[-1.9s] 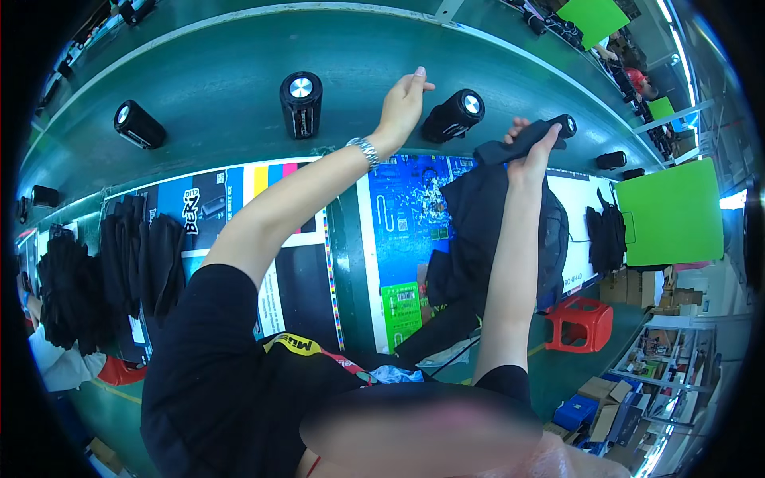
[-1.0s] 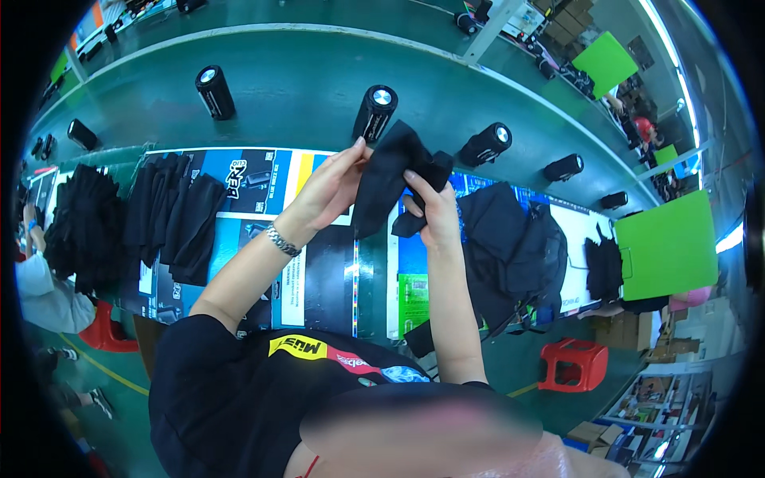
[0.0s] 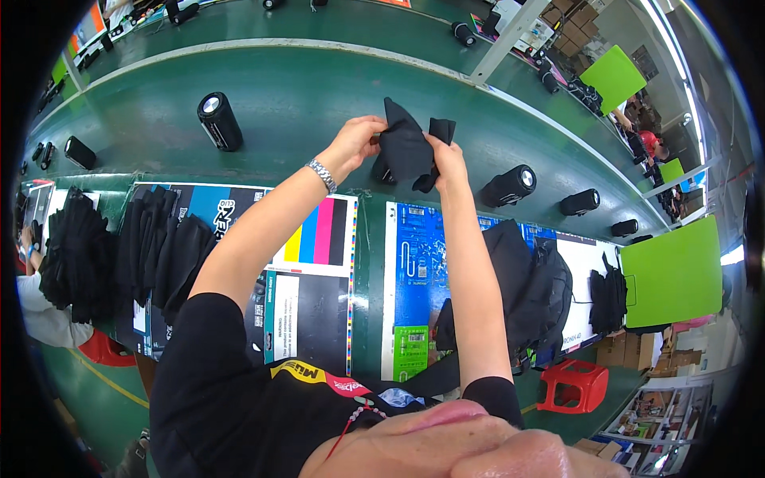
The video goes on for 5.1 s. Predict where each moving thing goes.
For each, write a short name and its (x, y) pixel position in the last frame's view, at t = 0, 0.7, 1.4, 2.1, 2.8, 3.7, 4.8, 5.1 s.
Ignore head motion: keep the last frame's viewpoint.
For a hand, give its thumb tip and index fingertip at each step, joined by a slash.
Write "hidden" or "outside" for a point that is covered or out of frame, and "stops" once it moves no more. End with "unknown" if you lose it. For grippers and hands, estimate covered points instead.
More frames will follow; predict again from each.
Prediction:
black cylindrical speaker: (387, 165) (387, 165) (387, 165) (430, 166) (444, 160) (470, 176) (503, 192) (503, 192)
black fabric sleeve: (404, 143) (415, 157) (437, 169) (434, 153) (446, 157) (478, 169) (500, 194) (500, 194)
black fabric sleeve: (436, 146) (451, 156) (449, 183) (445, 161) (450, 165) (482, 177) (524, 205) (460, 175)
left hand: (387, 119)/(389, 118) (416, 127)/(411, 142) (426, 115)/(435, 121) (380, 109)/(387, 107) (436, 135)/(430, 137) (464, 159)/(463, 148) (450, 140)/(452, 145) (452, 166)/(454, 166)
right hand: (425, 129)/(423, 134) (443, 156)/(441, 166) (446, 175)/(450, 175) (409, 163)/(433, 148) (426, 154)/(438, 151) (463, 185)/(467, 175) (550, 187)/(530, 177) (489, 178)/(471, 169)

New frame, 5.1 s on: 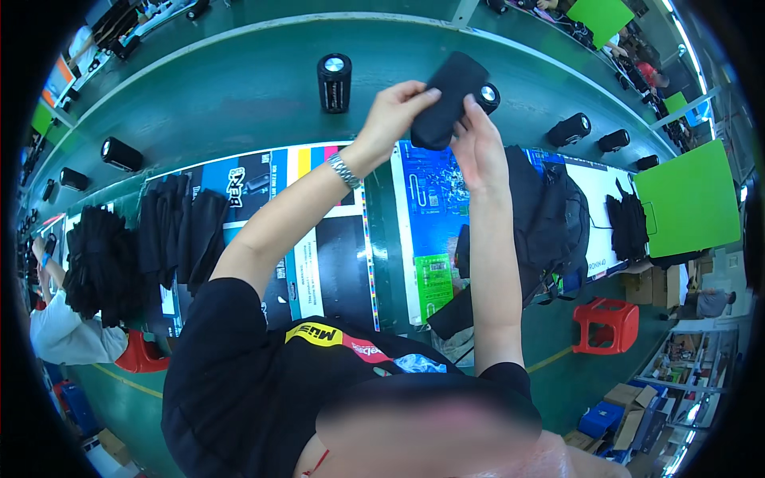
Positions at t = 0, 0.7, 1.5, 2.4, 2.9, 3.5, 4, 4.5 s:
black cylindrical speaker: (335, 82) (335, 82) (335, 82) (335, 82) (335, 82) (335, 82) (430, 75) (397, 72)
black fabric sleeve: (448, 100) (378, 136) (378, 98) (403, 79) (411, 80) (420, 101) (429, 101) (398, 70)
left hand: (438, 92)/(441, 94) (337, 108)/(350, 117) (351, 97)/(361, 105) (375, 57)/(376, 69) (406, 56)/(407, 66) (405, 85)/(402, 85) (461, 83)/(444, 67) (349, 73)/(350, 71)
right hand: (476, 99)/(458, 95) (399, 121)/(378, 118) (412, 83)/(401, 86) (420, 78)/(420, 85) (428, 79)/(425, 85) (435, 99)/(436, 105) (445, 96)/(450, 101) (387, 85)/(402, 71)

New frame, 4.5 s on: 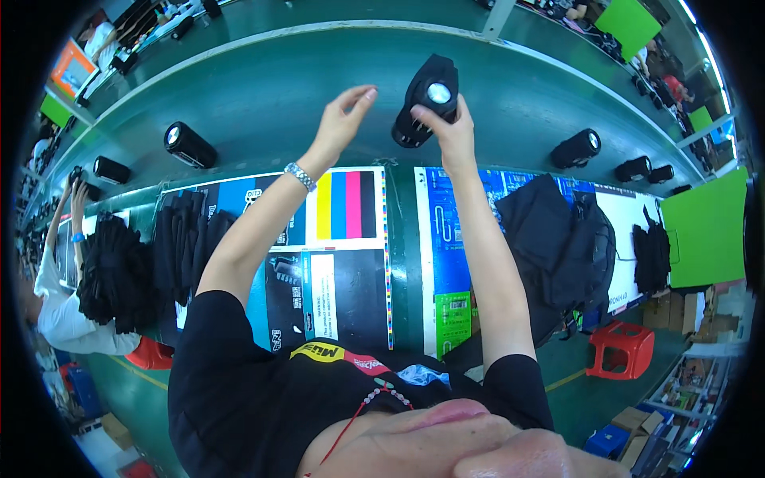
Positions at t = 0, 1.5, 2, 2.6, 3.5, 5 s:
black cylindrical speaker: (424, 114) (449, 135) (442, 130) (540, 154) stops
black fabric sleeve: (427, 96) (449, 141) (442, 135) (536, 156) stops
black fabric sleeve: hidden hidden hidden (218, 240) (274, 238) (271, 122)
black fabric sleeve: hidden hidden hidden (218, 240) (274, 238) (310, 102)
black fabric sleeve: hidden hidden hidden (218, 240) (274, 238) (310, 102)
left hand: (373, 95)/(375, 91) (441, 82)/(463, 103) (420, 92)/(428, 98) (225, 241)/(209, 234) (257, 209)/(260, 202) (262, 108)/(263, 100)
right hand: (415, 110)/(431, 94) (503, 98)/(465, 99) (467, 102)/(457, 100) (499, 123)/(486, 126) (274, 220)/(272, 206) (305, 105)/(317, 101)

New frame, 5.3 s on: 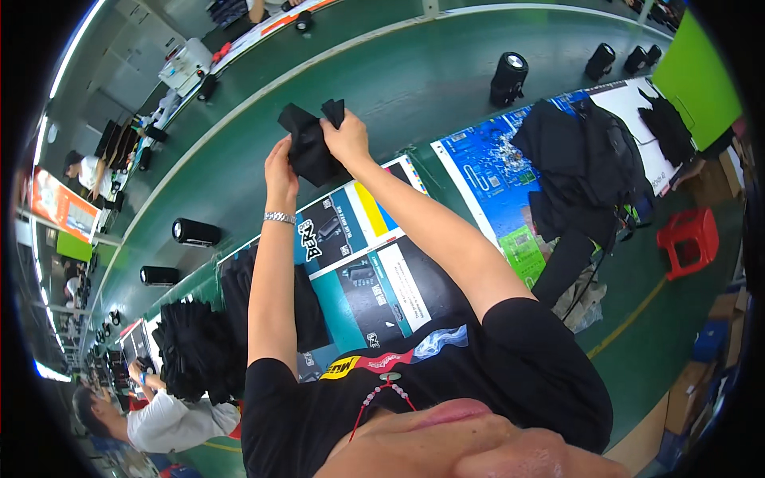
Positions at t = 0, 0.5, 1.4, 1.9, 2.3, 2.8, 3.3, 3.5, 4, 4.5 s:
black cylindrical speaker: (325, 170) (325, 170) (346, 135) (276, 153) (287, 150) (296, 156) (325, 129) (318, 132) (342, 114) (387, 112)
black fabric sleeve: (307, 143) (323, 135) (348, 141) (285, 144) (281, 136) (298, 151) (315, 119) (316, 121) (341, 110) (388, 115)
black fabric sleeve: (333, 114) (339, 111) (399, 158) (357, 173) (346, 140) (376, 142) (374, 112) (378, 114) (380, 68) (413, 78)
black fabric sleeve: (333, 114) (339, 111) (399, 158) (357, 173) (346, 140) (376, 142) (374, 112) (378, 114) (380, 68) (413, 78)
left hand: (285, 140)/(289, 133) (299, 122)/(311, 127) (324, 123)/(328, 123) (249, 145)/(278, 118) (292, 115)/(295, 108) (326, 93)/(319, 98) (335, 94)/(325, 99) (332, 106)/(324, 108) (326, 82)/(360, 80) (332, 104)/(351, 102)
right hand: (323, 118)/(333, 114) (339, 125)/(343, 120) (379, 131)/(386, 138) (333, 119)/(339, 124) (310, 136)/(325, 102) (331, 119)/(340, 113) (342, 104)/(353, 105) (361, 130)/(368, 118) (366, 68)/(363, 78) (402, 71)/(404, 83)

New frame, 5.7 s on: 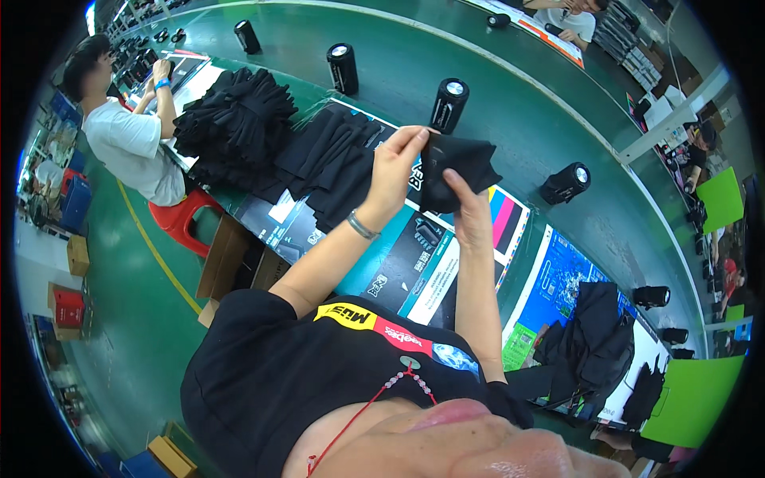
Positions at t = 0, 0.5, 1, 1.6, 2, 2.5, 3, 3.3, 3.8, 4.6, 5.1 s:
black cylindrical speaker: (447, 105) (447, 105) (447, 105) (447, 105) (447, 105) (503, 124) (545, 148) (539, 138) (556, 141) (571, 157) (564, 164)
black fabric sleeve: (452, 170) (458, 149) (467, 96) (480, 115) (489, 122) (490, 136) (520, 145) (518, 133) (544, 141) (567, 146) (559, 168)
black fabric sleeve: (480, 177) (508, 138) (512, 114) (509, 154) (503, 158) (500, 172) (514, 146) (496, 168) (529, 167) (552, 171) (572, 157)
left hand: (425, 136)/(434, 132) (438, 117)/(450, 122) (468, 93)/(469, 98) (495, 99)/(496, 108) (475, 114)/(479, 121) (481, 124)/(482, 118) (493, 87)/(513, 113) (465, 88)/(493, 93) (538, 115)/(540, 114) (550, 140)/(549, 134) (546, 126)/(558, 147)
right hand: (450, 171)/(455, 152) (494, 135)/(485, 128) (501, 102)/(500, 105) (504, 115)/(506, 120) (503, 133)/(505, 137) (505, 151)/(508, 150) (515, 146)/(519, 151) (528, 136)/(517, 142) (520, 140)/(543, 139) (536, 173)/(544, 169) (563, 150)/(555, 149)

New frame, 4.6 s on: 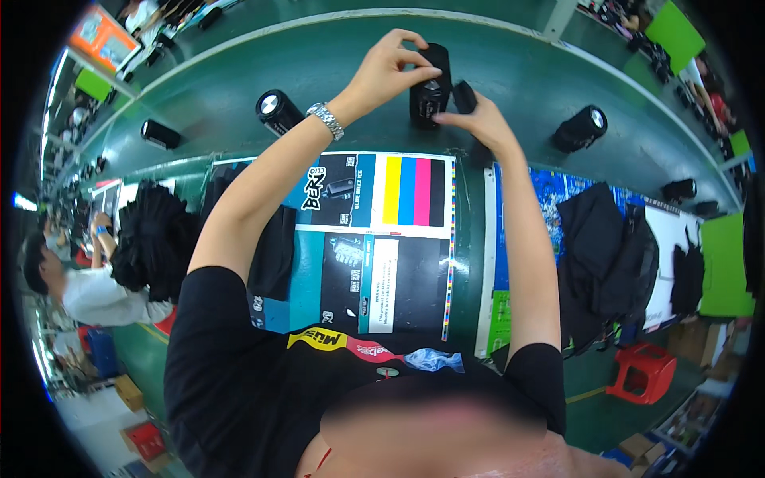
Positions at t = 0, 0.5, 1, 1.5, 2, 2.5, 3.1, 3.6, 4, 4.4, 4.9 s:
black cylindrical speaker: (429, 96) (451, 100) (454, 113) stops
black cylindrical speaker: (280, 114) (280, 114) (280, 114) (280, 114) (280, 114) (280, 114) (280, 114) (280, 114) (397, 114) (398, 115) (424, 95)
black fabric sleeve: (432, 76) (451, 103) (453, 117) stops
black fabric sleeve: (465, 100) (486, 70) (530, 125) (383, 143) (331, 166) (350, 95) (381, 104) (389, 118) (387, 120) (387, 124) (408, 96)
left hand: (433, 72)/(429, 65) (431, 55)/(459, 69) (420, 56)/(432, 61) (357, 115)/(359, 97) (299, 150)/(320, 148) (328, 86)/(334, 88) (369, 76)/(381, 87) (369, 98)/(363, 86) (334, 83)/(386, 86) (345, 78)/(398, 85) (328, 75)/(348, 75)
right hand: (446, 114)/(457, 101) (471, 68)/(463, 71) (561, 108)/(542, 96) (424, 122)/(383, 114) (357, 133)/(352, 130) (373, 72)/(375, 74) (390, 80)/(396, 87) (410, 109)/(416, 115) (418, 98)/(397, 101) (418, 101)/(389, 98) (400, 92)/(428, 64)

